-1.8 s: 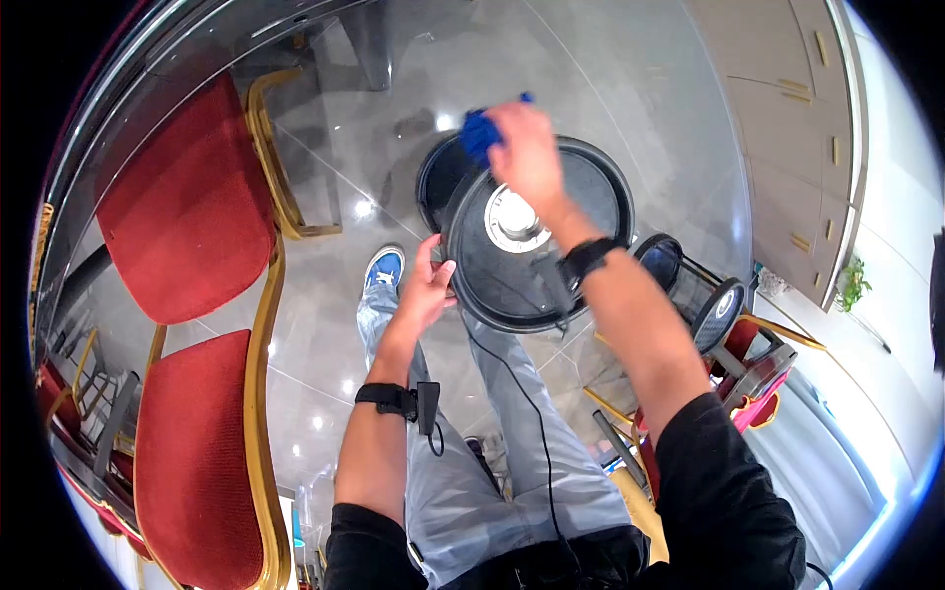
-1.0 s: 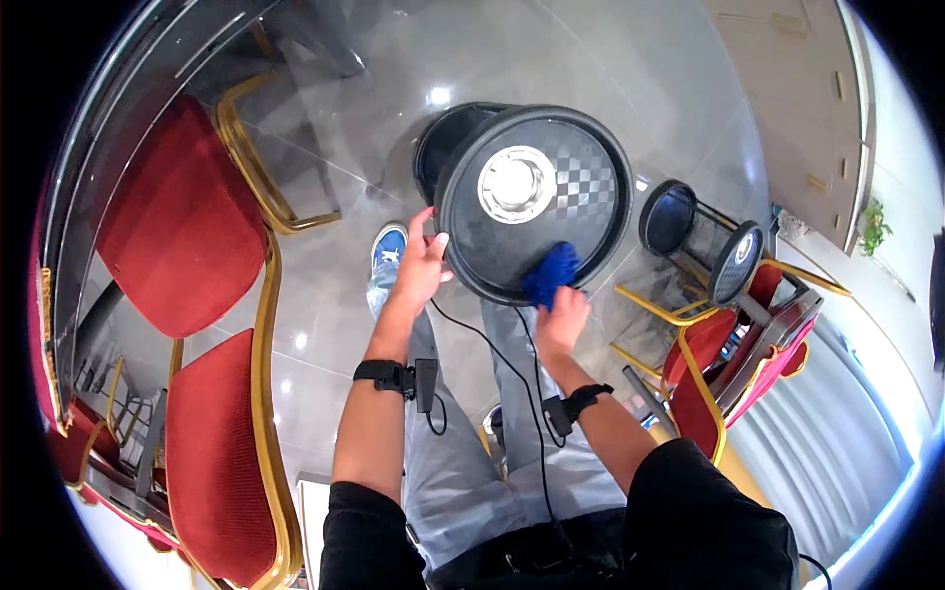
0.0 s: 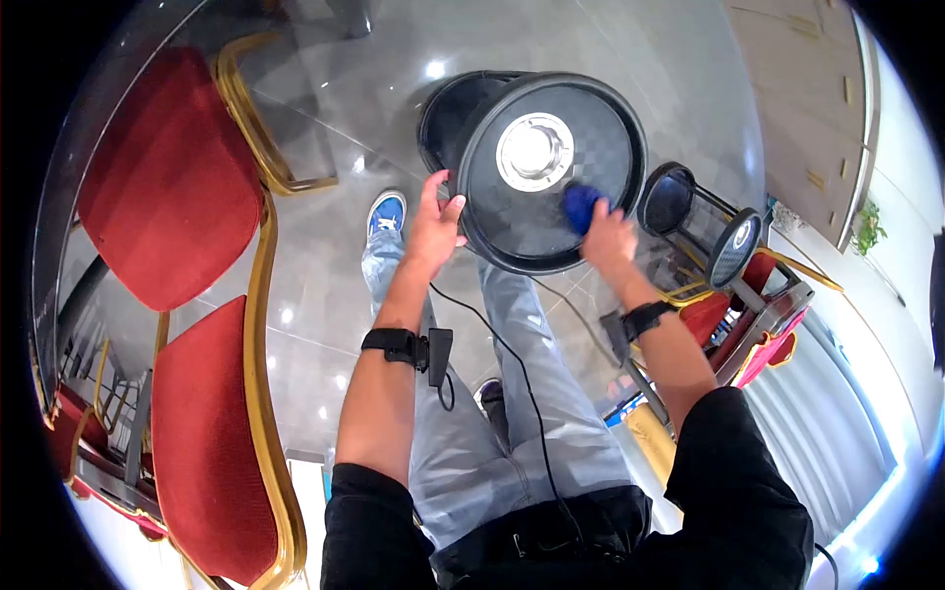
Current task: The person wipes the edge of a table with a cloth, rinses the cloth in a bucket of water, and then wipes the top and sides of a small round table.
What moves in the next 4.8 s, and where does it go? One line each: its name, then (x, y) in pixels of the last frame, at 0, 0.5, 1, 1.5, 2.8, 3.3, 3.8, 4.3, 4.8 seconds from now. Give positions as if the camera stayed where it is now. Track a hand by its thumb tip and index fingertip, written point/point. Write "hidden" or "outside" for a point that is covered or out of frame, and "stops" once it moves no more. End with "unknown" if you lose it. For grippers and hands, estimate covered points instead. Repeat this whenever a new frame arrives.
blue cloth: (582, 206) (532, 115) (557, 245) (503, 248) (618, 186) (531, 256) (627, 118) (594, 222) (578, 72)
small round black table with ashtray: (551, 174) (551, 171) (546, 171) (540, 166) (526, 158) (530, 156) stops
left hand: (463, 198)/(448, 176) (467, 197)/(452, 174) (473, 192)/(458, 173) (468, 197)/(456, 176) (419, 182)/(408, 165) (425, 182)/(409, 165) (428, 185)/(413, 166) (432, 184)/(416, 151) (431, 182)/(418, 149)
right hand: (588, 236)/(603, 205) (537, 121)/(563, 99) (555, 252)/(578, 231) (519, 258)/(522, 229) (619, 205)/(605, 200) (522, 248)/(517, 262) (629, 144)/(649, 134) (585, 225)/(609, 227) (595, 95)/(595, 59)

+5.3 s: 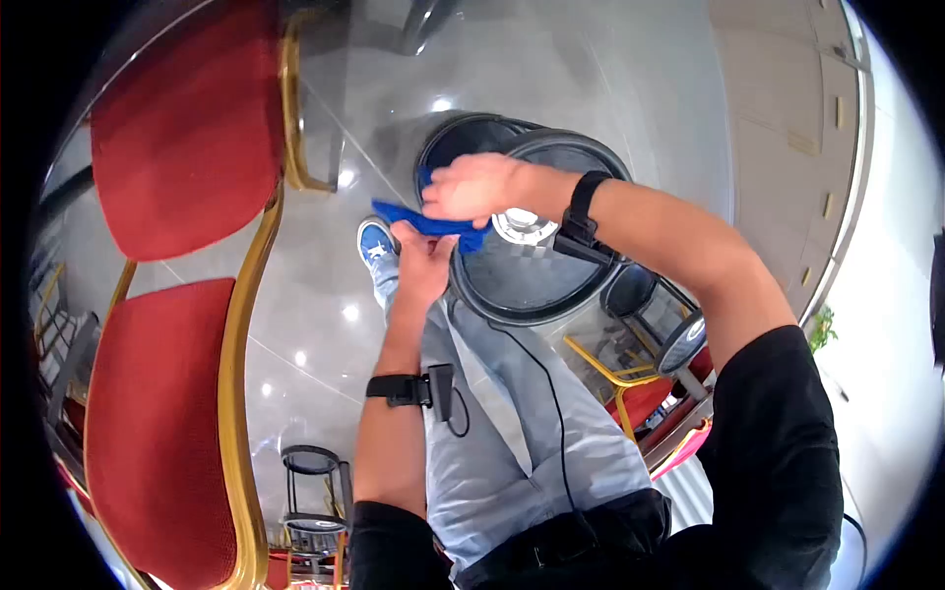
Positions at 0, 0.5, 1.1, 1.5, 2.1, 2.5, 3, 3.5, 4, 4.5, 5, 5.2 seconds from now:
blue cloth: (436, 223) (436, 214) (579, 292) (447, 312) (611, 220) (482, 139) (423, 287) (734, 276) (799, 224) (839, 187) (774, 286) (715, 349)
small round black table with ashtray: (540, 232) (524, 243) (544, 233) (547, 244) (550, 240) (498, 241) (509, 223) (503, 238) stops
left hand: (450, 232)/(426, 218) (469, 287)/(446, 290) (453, 284)/(437, 295) (442, 270)/(406, 246) (444, 244)/(417, 225) (478, 319)/(423, 305) (457, 302)/(422, 294) (393, 435)/(373, 430) (589, 422)/(580, 412) unknown
right hand: (478, 216)/(448, 203) (484, 210)/(447, 190) (563, 295)/(551, 300) (438, 302)/(411, 292) (589, 242)/(591, 228) (512, 146)/(494, 129) (440, 272)/(424, 273) (746, 291)/(737, 275) (723, 335)/(719, 328) (841, 208)/(829, 206) (809, 119)/(796, 95) (752, 155)/(736, 126)

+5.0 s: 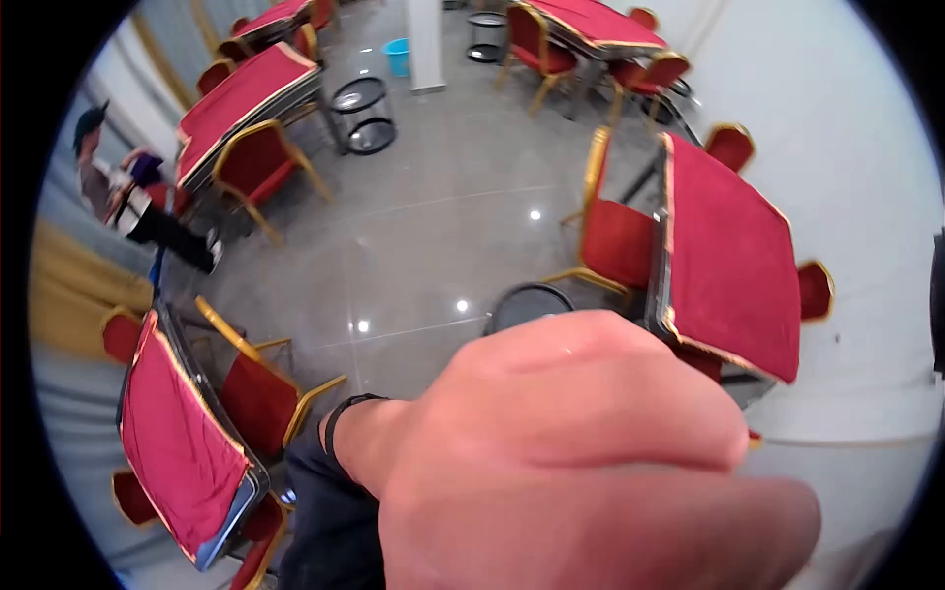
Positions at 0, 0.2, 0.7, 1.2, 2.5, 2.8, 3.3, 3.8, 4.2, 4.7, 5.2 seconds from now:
blue cloth: (535, 444) (519, 385) (481, 240) (516, 105) (717, 83) (760, 107) (767, 179) (746, 212) (748, 217) (766, 236) (769, 229)
left hand: (641, 543)/(707, 578) (232, 275)/(191, 237) (331, 32)/(339, 22) (388, 48)/(390, 48) (704, 59)/(705, 61) (746, 96)/(747, 98) (775, 152)/(775, 154) (759, 204)/(765, 210) (760, 208)/(767, 218) (760, 208)/(767, 218) (769, 211)/(764, 218)
right hand: (605, 501)/(611, 498) (601, 405)/(605, 406) (496, 226)/(496, 233) (538, 107)/(537, 107) (725, 87)/(721, 87) (764, 111)/(762, 110) (767, 175)/(765, 183) (746, 209)/(746, 215) (748, 219)/(749, 225) (765, 236)/(770, 243) (768, 215)/(770, 216)

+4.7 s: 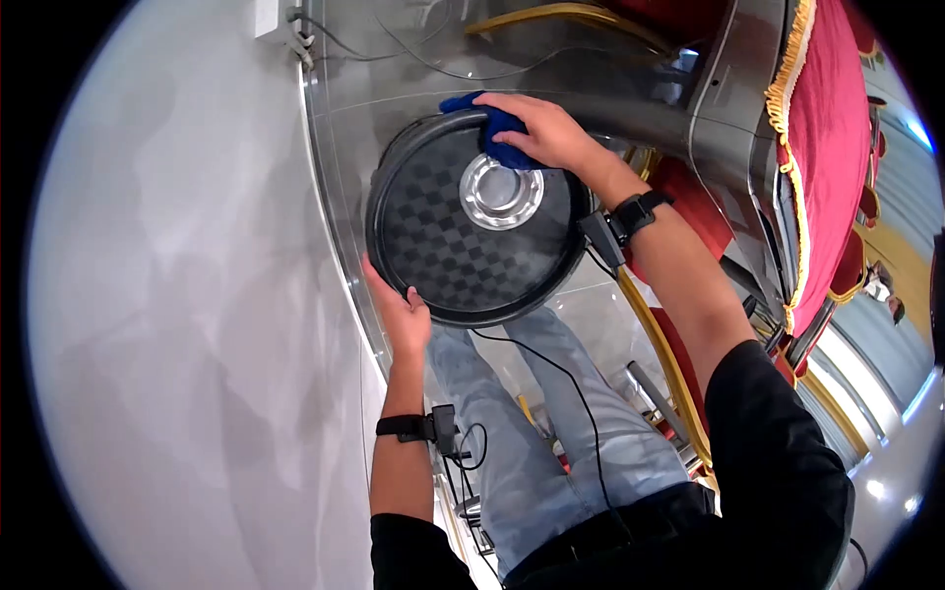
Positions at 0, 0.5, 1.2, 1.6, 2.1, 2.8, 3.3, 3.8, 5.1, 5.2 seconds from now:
blue cloth: (502, 133) (396, 188) (554, 224) (407, 241) (572, 235) (434, 277) (423, 278) (407, 189) (597, 206) (600, 233)
left hand: (409, 292)/(364, 253) (342, 292)/(365, 253) (379, 275)/(385, 256) (364, 279)/(385, 262) (384, 273)/(390, 257) (377, 269)/(371, 254) (411, 276)/(365, 268) (389, 163)/(379, 117) (579, 253)/(598, 246) (571, 274)/(593, 266)
right hand: (499, 137)/(481, 99) (385, 266)/(364, 262) (538, 290)/(539, 248) (399, 292)/(390, 253) (594, 261)/(570, 250) (422, 315)/(396, 290) (553, 254)/(590, 230) (566, 258)/(604, 225) (545, 266)/(571, 235) (546, 267)/(575, 238)

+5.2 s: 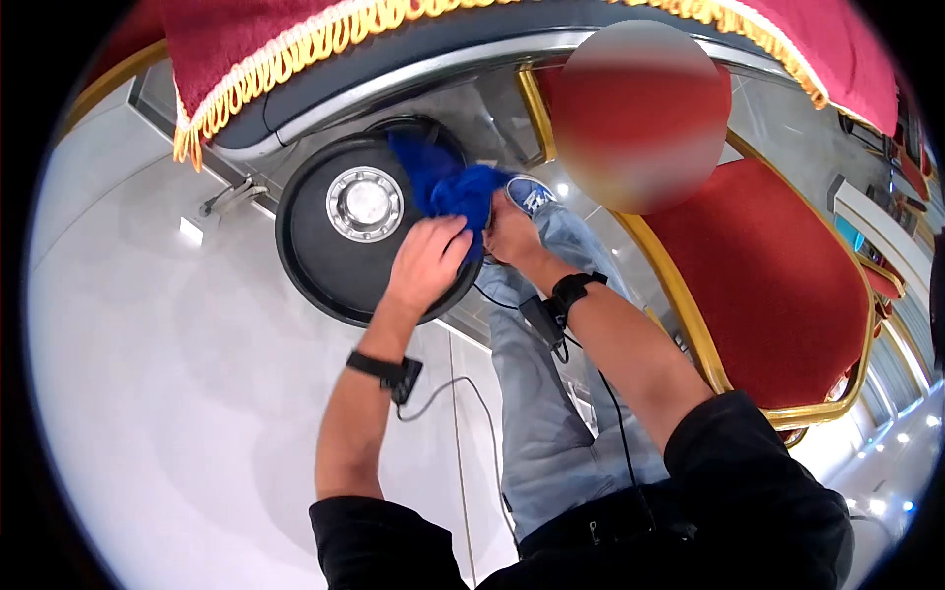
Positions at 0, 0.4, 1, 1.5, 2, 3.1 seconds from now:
blue cloth: (455, 189) (414, 355) (614, 575) (716, 553) (654, 505) (622, 438)
small round black table with ashtray: (381, 229) (379, 231) (391, 247) (391, 247) (391, 247) hidden
left hand: (452, 252)/(465, 230) (411, 367)/(393, 363) outside/(591, 589) outside (780, 554)/(782, 548) (660, 414)/(678, 405)
right hand: (470, 236)/(490, 182) (462, 180)/(477, 169) (627, 589)/(599, 537) (740, 550)/(731, 537) (660, 506)/(661, 498) (627, 436)/(612, 445)

